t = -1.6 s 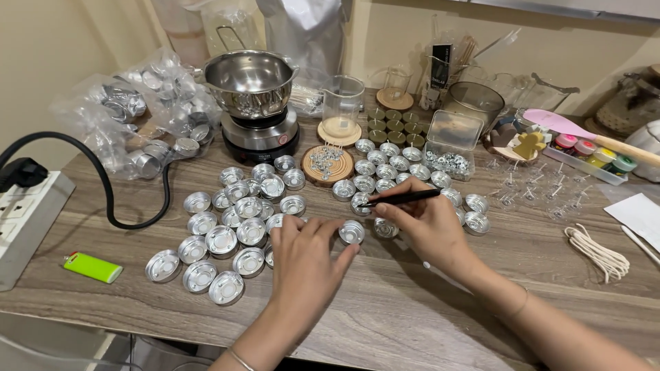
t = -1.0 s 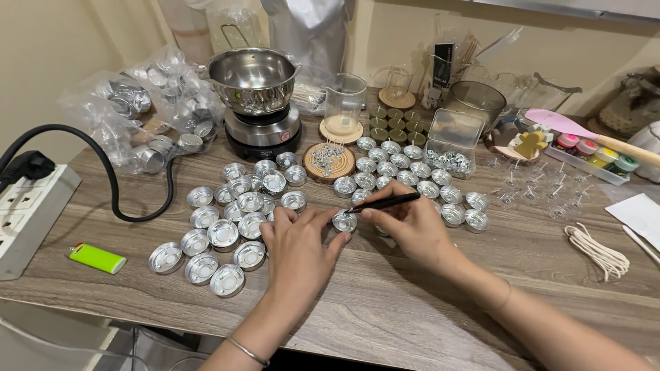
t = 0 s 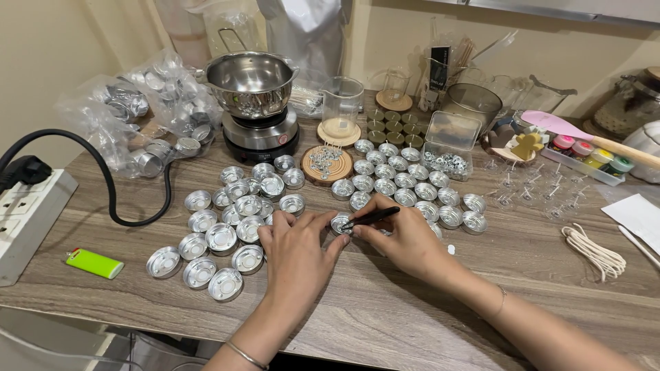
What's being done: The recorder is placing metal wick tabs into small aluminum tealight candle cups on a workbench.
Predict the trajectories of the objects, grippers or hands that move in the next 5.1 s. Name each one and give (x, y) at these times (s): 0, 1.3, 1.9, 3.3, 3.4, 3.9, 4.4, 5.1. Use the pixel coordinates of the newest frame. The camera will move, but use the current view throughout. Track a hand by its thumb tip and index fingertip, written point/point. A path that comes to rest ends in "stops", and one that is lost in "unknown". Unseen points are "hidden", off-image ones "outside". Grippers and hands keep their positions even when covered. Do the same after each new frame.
black tweezers: (372, 216) (489, 192) (353, 153) (373, 242) (373, 242) (374, 242) (376, 241) (490, 260)
aluminum tealight cup: (341, 224) (419, 253) stops
aluminum tealight cup: hidden (313, 227) (319, 215) (340, 246) stops
left hand: (348, 243)/(331, 213) (318, 240)/(312, 222) (329, 233)/(307, 199) (343, 269)/(343, 232) stops
right hand: (356, 232)/(360, 221) (466, 203)/(464, 194) (339, 167)/(342, 158) (357, 257)/(356, 242) (357, 257)/(358, 244) (357, 257)/(357, 244) (357, 254)/(358, 243) (470, 270)/(468, 253)

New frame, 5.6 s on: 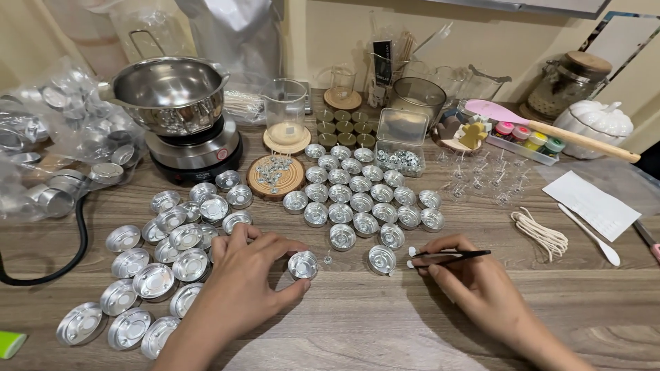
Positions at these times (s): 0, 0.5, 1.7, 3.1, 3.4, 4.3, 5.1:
black tweezers: (452, 257) (436, 265) (401, 215) (331, 246) (328, 247) (329, 249) (512, 206)
aluminum tealight cup: (302, 265) (304, 264) (299, 260) (301, 264) (301, 264) (302, 263) (414, 252)
wick with metal tab: hidden hidden hidden (302, 264) (303, 264) (304, 263) (414, 252)
left hand: (305, 291)/(300, 246) (307, 291)/(299, 244) (298, 285)/(295, 241) (295, 290)/(291, 231) (297, 290)/(291, 232) (299, 292)/(292, 234) (421, 275)/(419, 232)
right hand: (435, 269)/(428, 251) (410, 278)/(414, 265) (376, 234)/(373, 213) (314, 266)/(318, 254) (311, 269)/(316, 253) (314, 270)/(315, 253) (479, 221)/(484, 207)

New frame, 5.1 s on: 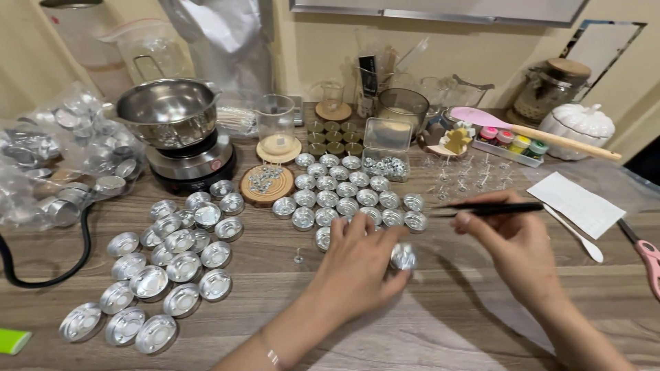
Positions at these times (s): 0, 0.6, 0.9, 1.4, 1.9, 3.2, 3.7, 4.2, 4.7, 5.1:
black tweezers: (491, 208) (469, 228) (427, 250) (422, 226) (330, 157) (299, 163) (362, 141) (359, 169) (333, 191) (298, 235)
aluminum tealight cup: (362, 260) (362, 260) (359, 255) (355, 235) stops
aluminum tealight cup: (403, 257) (411, 253) (405, 245) (398, 225) hidden hidden hidden hidden (398, 235) (398, 235)
aluminum tealight cup: hidden hidden hidden hidden hidden hidden (239, 204) (262, 255) (261, 259) (266, 267)
wick with metal tab: (403, 257) (411, 253) (405, 245) (398, 225) hidden hidden hidden hidden hidden hidden
left hand: (405, 277)/(403, 236) (343, 290)/(341, 265) (359, 274)/(355, 265) (353, 241)/(349, 219) (223, 195)/(214, 176) (233, 210)/(228, 210) (241, 213)/(231, 210) (261, 264)/(255, 259) (276, 278)/(252, 242) (276, 289)/(254, 258)
right hand: (460, 224)/(466, 211) (466, 240)/(463, 236) (419, 260)/(415, 240) (407, 237)/(406, 219) (317, 169)/(318, 167) (289, 171)/(298, 174) (344, 147)/(338, 151) (344, 168)/(333, 179) (334, 171)/(313, 195) (272, 258)/(265, 247)

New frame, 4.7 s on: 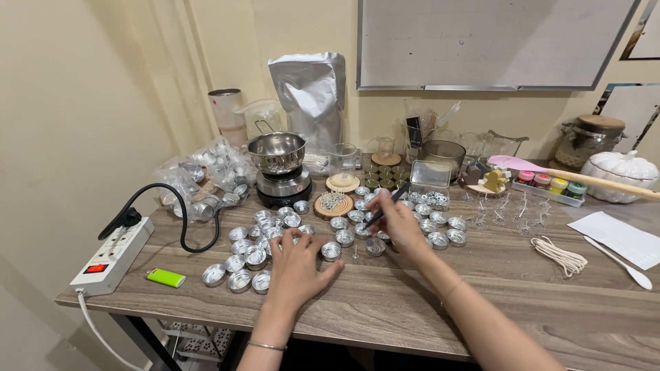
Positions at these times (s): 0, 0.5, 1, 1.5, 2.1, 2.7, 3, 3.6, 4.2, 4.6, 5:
black tweezers: (387, 207) (359, 232) (345, 239) (346, 236) (343, 236) (345, 234) (344, 237) (364, 217) (435, 237) (410, 196) (351, 186)
left hand: (341, 265)/(325, 238) (341, 272)/(326, 249) (340, 272)/(332, 248) (341, 273)/(331, 248) (341, 273)/(331, 249) (342, 273)/(332, 250) (342, 274)/(333, 250) (344, 275)/(332, 250) (345, 274)/(333, 250) (345, 272)/(329, 249) (345, 270)/(329, 246)
right hand: (388, 191)/(371, 210) (341, 245)/(335, 240) (341, 257)/(340, 246) (341, 254)/(342, 245) (339, 255)/(341, 244) (339, 253)/(343, 243) (340, 256)/(342, 245) (353, 234)/(355, 227) (427, 254)/(424, 244) (393, 213)/(398, 207) (341, 197)/(348, 190)

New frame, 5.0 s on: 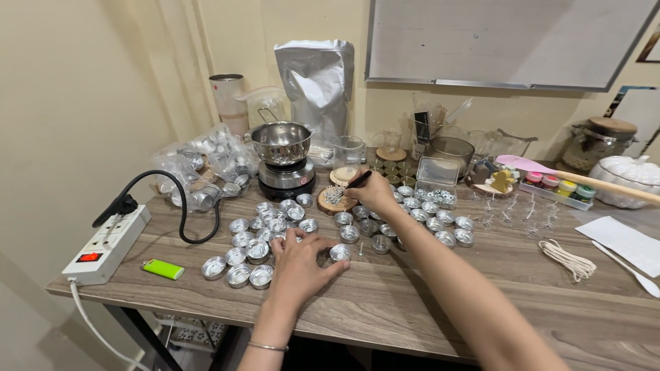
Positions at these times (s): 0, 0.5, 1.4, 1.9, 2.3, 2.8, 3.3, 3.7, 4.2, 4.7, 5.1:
black tweezers: (357, 182) (365, 183) (364, 244) (365, 246) (438, 195) (446, 200) (413, 211) (372, 249) (367, 256) (375, 247) (455, 255)
aluminum tealight cup: (339, 253) (341, 252) (342, 256) (343, 256) (366, 268) (396, 247) stops
aluminum tealight cup: hidden hidden hidden hidden hidden (311, 259) (321, 260) (341, 272) stops
wick with metal tab: hidden (343, 192) (344, 255) (345, 257) (366, 268) (396, 247) stops
left hand: (350, 269)/(334, 244) (351, 270)/(335, 243) (353, 276)/(336, 248) (353, 276)/(336, 248) (372, 285)/(361, 261) (399, 264)/(396, 223) (325, 270)/(315, 258) (354, 293)/(343, 247) (354, 288)/(335, 235) stops
right hand: (346, 194)/(353, 186) (352, 192)/(358, 188) (350, 258)/(358, 252) (352, 260)/(359, 254) (417, 201)/(424, 196) (425, 205)/(430, 203) (393, 223)/(398, 218) (362, 268)/(362, 258) (357, 274)/(359, 265) (362, 264)/(364, 257) (441, 271)/(439, 261)

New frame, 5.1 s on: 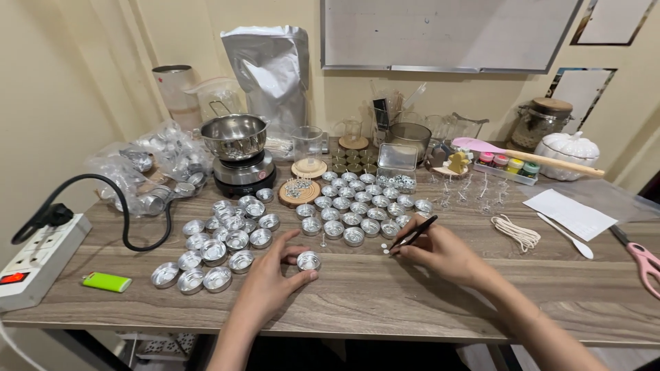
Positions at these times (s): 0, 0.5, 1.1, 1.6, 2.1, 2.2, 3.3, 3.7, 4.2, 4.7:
black tweezers: (414, 234) (404, 213) (344, 225) (335, 243) (336, 244) (338, 244) (435, 184) (420, 194) (340, 213) (322, 235)
aluminum tealight cup: (308, 262) (308, 261) (307, 260) (304, 259) (304, 258) (305, 259) (340, 247) (338, 237) (338, 237) hidden
aluminum tealight cup: (260, 238) (260, 238) (260, 238) (260, 238) (260, 238) (260, 238) (260, 238) (279, 244) (305, 252) (301, 249)
wick with metal tab: (323, 242) (323, 242) (322, 240) (306, 258) (306, 258) (308, 259) (339, 247) (337, 235) hidden hidden
left hand: (317, 277)/(297, 229) (317, 275)/(298, 228) (317, 275)/(298, 228) (315, 273)/(297, 229) (316, 274)/(297, 228) (316, 274)/(297, 228) (347, 258)/(325, 219) (296, 242)/(283, 229) (311, 268)/(296, 241) (310, 261)/(293, 243)
right hand: (401, 250)/(399, 241) (393, 234)/(393, 226) (328, 237)/(335, 232) (316, 260)/(323, 253) (318, 261)/(327, 253) (318, 261)/(328, 252) (411, 193)/(414, 189) (399, 201)/(403, 200) (323, 230)/(328, 223) (312, 252)/(313, 242)

